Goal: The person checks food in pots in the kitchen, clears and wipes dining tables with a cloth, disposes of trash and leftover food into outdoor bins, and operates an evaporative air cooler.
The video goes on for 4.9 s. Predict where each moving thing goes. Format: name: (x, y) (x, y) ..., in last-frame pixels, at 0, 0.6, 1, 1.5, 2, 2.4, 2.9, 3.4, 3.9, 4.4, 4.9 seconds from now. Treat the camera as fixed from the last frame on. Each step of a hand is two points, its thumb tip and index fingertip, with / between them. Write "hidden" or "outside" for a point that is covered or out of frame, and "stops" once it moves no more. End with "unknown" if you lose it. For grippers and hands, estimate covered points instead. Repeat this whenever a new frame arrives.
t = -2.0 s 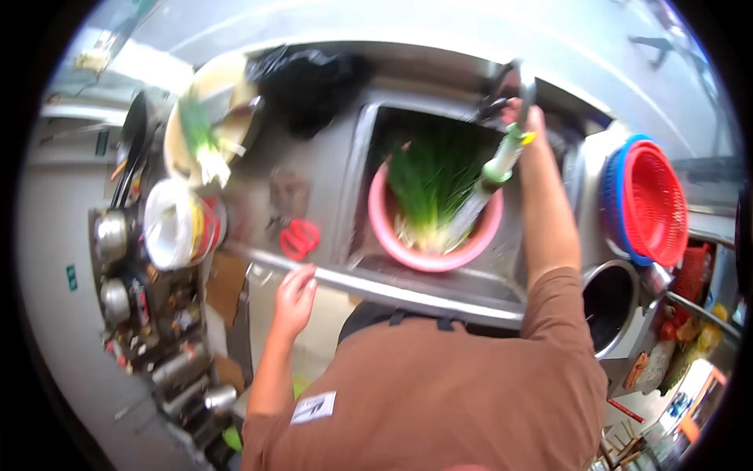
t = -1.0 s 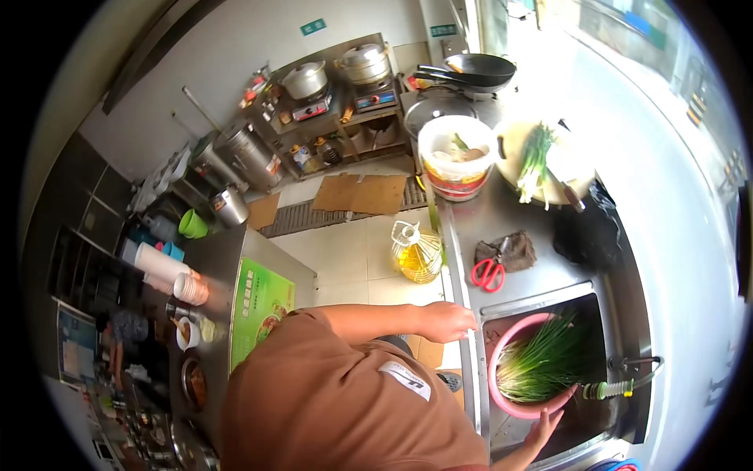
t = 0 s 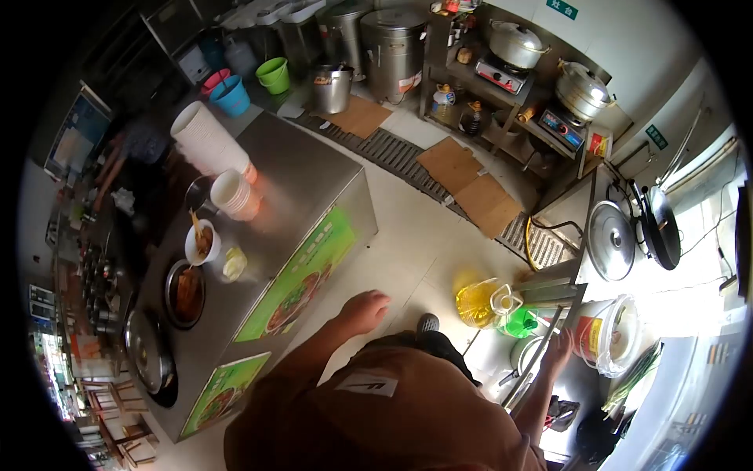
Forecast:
black wok: (662, 226) (662, 226) (662, 226) (662, 226) (662, 226) (662, 226) (662, 226) (663, 226) (671, 209) (671, 191) (661, 229)
ladle with wooden handle: hidden hidden hidden (656, 226) (656, 226) (656, 226) (660, 224) (658, 217) (665, 201) (664, 187) (654, 215)
long metal spatula: hidden hidden hidden hidden hidden hidden hidden hidden (654, 216) (668, 225) (664, 255)
left hand: (386, 310)/(387, 301) (309, 383)/(310, 386) (342, 341)/(343, 342) (381, 206)/(381, 207) (434, 145)/(433, 147) (465, 106)/(465, 107) (514, 124)/(510, 126) (655, 196)/(650, 199) (656, 176)/(654, 177) (654, 166)/(652, 166) (648, 190)/(644, 187)
right hand: (554, 336)/(564, 328) (470, 208)/(471, 197) (482, 197)/(485, 189) (578, 201)/(579, 203) (633, 219)/(630, 222) (664, 225)/(658, 237) (664, 232)/(662, 230) (664, 219)/(657, 217) (645, 211)/(637, 213) (651, 216)/(648, 217) (643, 241)/(640, 244)

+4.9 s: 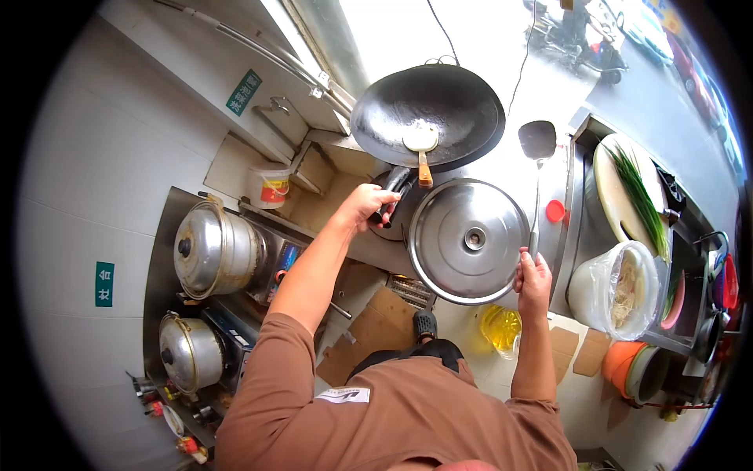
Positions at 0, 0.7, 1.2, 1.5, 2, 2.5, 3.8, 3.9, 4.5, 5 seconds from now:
long metal spatula: (538, 179) (370, 197) (240, 316) (220, 338) (168, 346) (156, 349) (168, 351) (168, 350) (173, 346) (176, 352)
aluminum pot lid with black knob: (177, 353) (177, 353) (178, 354) (182, 351) (152, 392) hidden hidden hidden hidden hidden
left hand: (398, 194)/(391, 201) (296, 277)/(294, 273) (165, 360)/(165, 364) (162, 356)/(164, 360) (144, 414)/(144, 405) unknown
right hand: (526, 251)/(523, 249) (401, 287)/(396, 269) (281, 362)/(285, 354) (255, 384)/(259, 380) (199, 365)/(198, 355) (168, 344)/(160, 338) (170, 341)/(170, 339) (171, 340)/(171, 339) (173, 333)/(175, 332) (171, 340)/(173, 337)

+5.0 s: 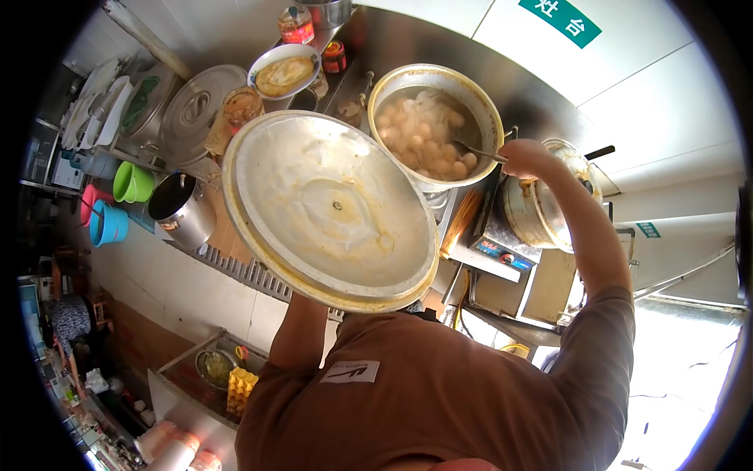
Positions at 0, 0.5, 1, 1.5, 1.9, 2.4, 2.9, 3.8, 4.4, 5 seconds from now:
long metal spatula: (478, 151) (476, 154) (444, 99) (437, 106) (435, 116) (448, 132) (464, 145) (440, 174) (433, 171) (435, 156)
right hand: (513, 166)/(511, 164) (522, 171)/(518, 168) (481, 122)/(469, 107) (465, 122)/(457, 114) (472, 133)/(462, 126) (492, 153)/(478, 143) (513, 172)/(499, 157) (496, 199)/(482, 187) (476, 195)/(472, 183) (480, 187)/(477, 175)

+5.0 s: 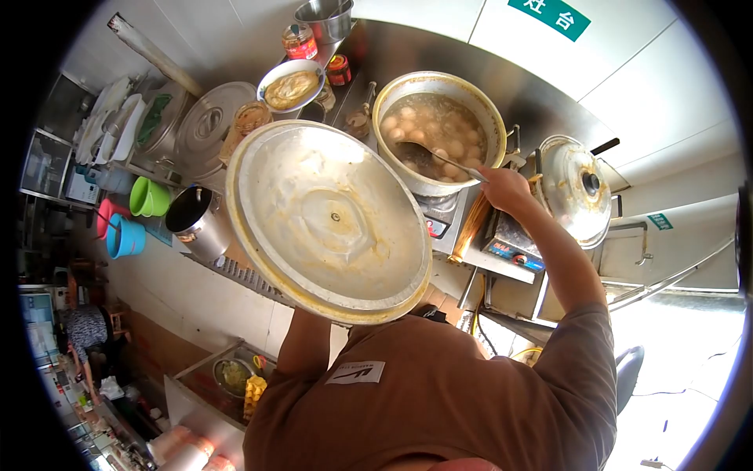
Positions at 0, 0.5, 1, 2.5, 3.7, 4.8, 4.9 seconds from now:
long metal spatula: (440, 159) (461, 143) (493, 149) (615, 387) (600, 394) hidden hidden
right hand: (484, 186)/(480, 175) (509, 185)/(506, 167) (522, 203)/(528, 185) (582, 409)/(578, 401) (590, 417)/(592, 414) (589, 244)/(594, 234) (592, 218)/(599, 210)

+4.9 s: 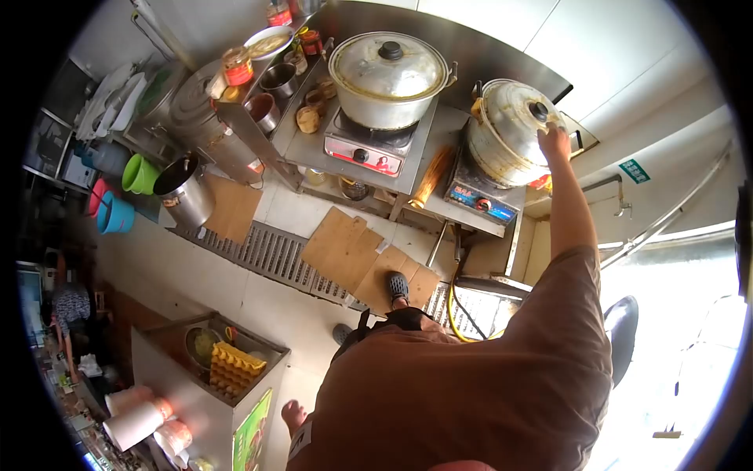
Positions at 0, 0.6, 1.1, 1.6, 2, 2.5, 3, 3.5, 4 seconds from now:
stained domed pot lid with black knob: (526, 121) (525, 120) (544, 103) (531, 124) (526, 115) (526, 115) hidden hidden hidden
left hand: (299, 402)/(298, 404) (309, 390)/(311, 391) (314, 375)/(310, 374) (318, 391)/(315, 391) (340, 407)/(341, 407) (363, 421)/(369, 421) (344, 422)/(349, 419) (383, 454)/(388, 453) outside
right hand: (539, 130)/(547, 125) (535, 103)/(546, 103) (557, 91)/(563, 93) (533, 107)/(543, 108) (502, 161)/(505, 155) (426, 296)/(431, 292) (391, 302)/(396, 301) (324, 265)/(324, 265) (273, 426)/(276, 422)

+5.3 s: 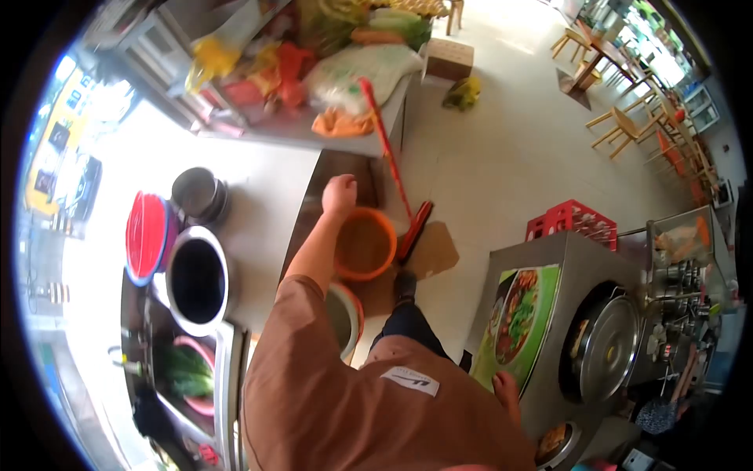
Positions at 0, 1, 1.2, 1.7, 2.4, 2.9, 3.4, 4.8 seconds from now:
orange cloth: (342, 122) (282, 48) outside (514, 48) (659, 122) (679, 133) (688, 147) (615, 54)
left hand: (353, 184)/(350, 179) (286, 31)/(285, 43) outside (514, 48)/(513, 48) (658, 122)/(657, 125) (682, 130)/(684, 137) (690, 148)/(689, 151) (604, 72)/(601, 73)
right hand: (496, 376)/(498, 373) (536, 182)/(534, 182) (547, 147)/(544, 147) (597, 152)/(595, 156) (657, 135)/(659, 136) (682, 141)/(677, 138) (691, 150)/(687, 148) (616, 51)/(610, 50)

